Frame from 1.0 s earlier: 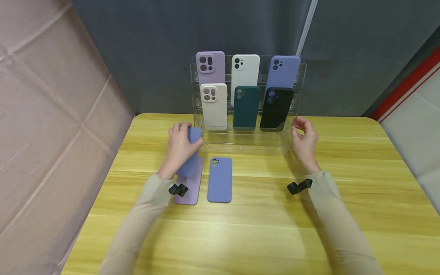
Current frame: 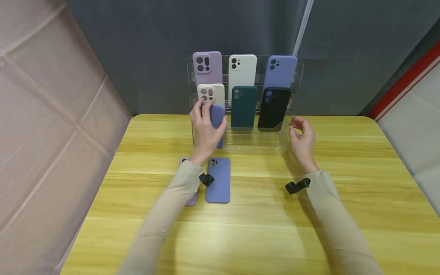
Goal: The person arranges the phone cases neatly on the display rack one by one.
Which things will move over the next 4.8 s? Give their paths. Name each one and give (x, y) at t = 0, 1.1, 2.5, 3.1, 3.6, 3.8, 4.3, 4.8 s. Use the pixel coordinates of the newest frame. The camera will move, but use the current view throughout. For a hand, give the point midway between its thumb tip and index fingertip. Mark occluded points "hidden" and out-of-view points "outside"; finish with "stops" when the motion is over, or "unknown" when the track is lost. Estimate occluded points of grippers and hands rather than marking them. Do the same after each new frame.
left hand: (219, 108) (217, 116) (214, 119) (214, 118) (207, 121) (204, 125) (193, 140) (193, 155)

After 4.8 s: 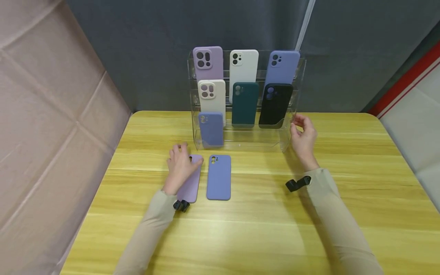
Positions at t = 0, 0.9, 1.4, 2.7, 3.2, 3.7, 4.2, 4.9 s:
lilac phone case: (188, 178) (187, 179) (190, 174) (222, 158) (241, 137) (246, 122) (244, 124) (244, 127)
left hand: (194, 152) (196, 160) (199, 155) (230, 138) (248, 117) (254, 105) (254, 108) (253, 112)

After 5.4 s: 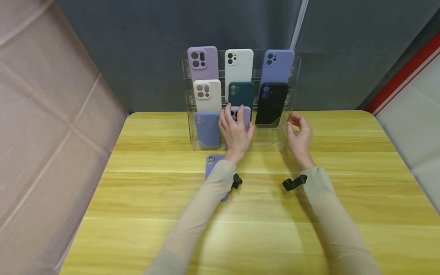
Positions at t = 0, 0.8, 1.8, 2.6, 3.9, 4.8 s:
blue phone case: (217, 177) (217, 177) (217, 177) (217, 177) (225, 175) (249, 162)
left hand: (247, 113) (243, 129) (225, 159) (226, 165) (235, 160) (258, 146)

